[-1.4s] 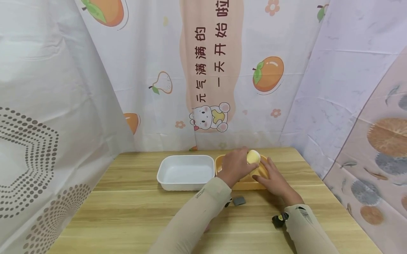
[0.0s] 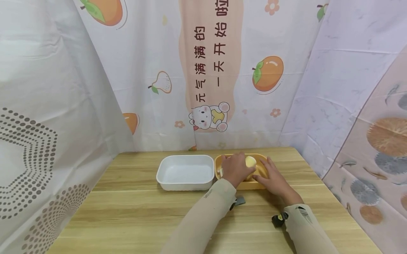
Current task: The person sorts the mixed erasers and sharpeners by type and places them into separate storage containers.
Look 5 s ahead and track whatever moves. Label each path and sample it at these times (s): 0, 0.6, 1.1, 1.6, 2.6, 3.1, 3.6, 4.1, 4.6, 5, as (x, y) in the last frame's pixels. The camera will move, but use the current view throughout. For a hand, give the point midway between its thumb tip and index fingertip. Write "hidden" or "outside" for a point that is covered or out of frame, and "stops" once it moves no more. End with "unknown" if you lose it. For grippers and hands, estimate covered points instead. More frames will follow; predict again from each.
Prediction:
left hand: (249, 165) (249, 167) (250, 171) (251, 171) (248, 169) (244, 163) (231, 159) (207, 161) (179, 165) (172, 169)

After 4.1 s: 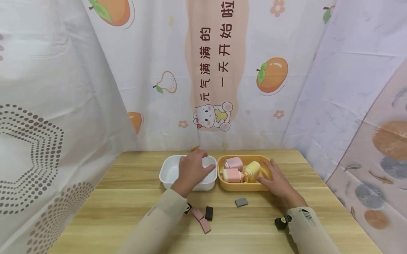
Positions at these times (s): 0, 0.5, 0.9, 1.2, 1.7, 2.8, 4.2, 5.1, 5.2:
left hand: (210, 161) (183, 165) (175, 168) (174, 169) (174, 168) (174, 170) (171, 169) (169, 170) unknown

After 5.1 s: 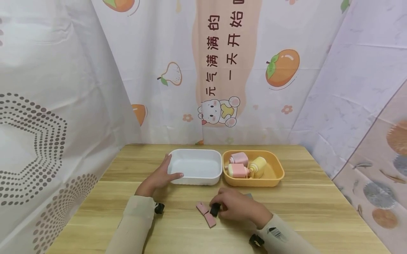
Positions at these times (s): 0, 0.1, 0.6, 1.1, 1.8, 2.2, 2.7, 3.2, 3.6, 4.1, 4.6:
black eraser: (215, 210) (216, 210) (218, 212) (220, 214) (222, 213) (222, 212) (220, 207) (215, 194) (211, 185) (207, 175) (206, 171)
right hand: (214, 212) (216, 213) (220, 216) (222, 217) (227, 215) (226, 214) (224, 210) (219, 198) (214, 188) (209, 179) (207, 174)

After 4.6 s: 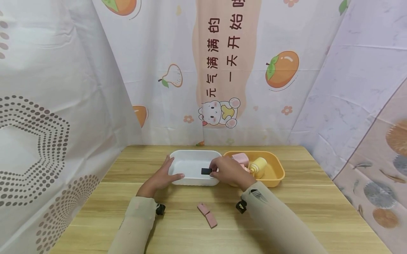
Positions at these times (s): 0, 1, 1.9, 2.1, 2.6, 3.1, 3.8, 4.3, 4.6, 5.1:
black eraser: (207, 171) (196, 167) (197, 175) stops
right hand: (208, 175) (198, 170) (194, 173) (195, 170) (196, 171) (196, 169) (201, 180) (207, 196) (208, 200) (211, 204)

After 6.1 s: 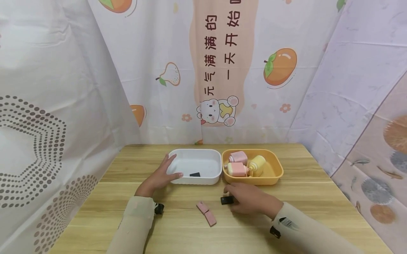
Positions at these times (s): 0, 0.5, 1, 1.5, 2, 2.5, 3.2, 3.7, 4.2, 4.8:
gray eraser: (247, 195) (247, 195) (247, 195) (246, 196) (246, 197) (244, 196) (239, 188) (234, 180) (228, 173) (222, 166)
right hand: (226, 203) (244, 198) (248, 201) (249, 199) (248, 200) (247, 199) (244, 192) (237, 184) (231, 176) (224, 171)

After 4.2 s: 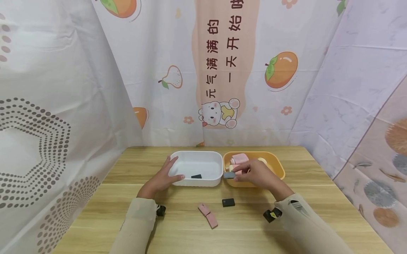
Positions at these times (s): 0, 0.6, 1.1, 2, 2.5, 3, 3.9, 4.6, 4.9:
gray eraser: (230, 175) (223, 168) (217, 166) (209, 167) (208, 168) (209, 170) (213, 176) stops
right hand: (233, 178) (226, 172) (219, 169) (210, 170) (209, 171) (209, 171) (210, 172) (212, 174) (215, 176)

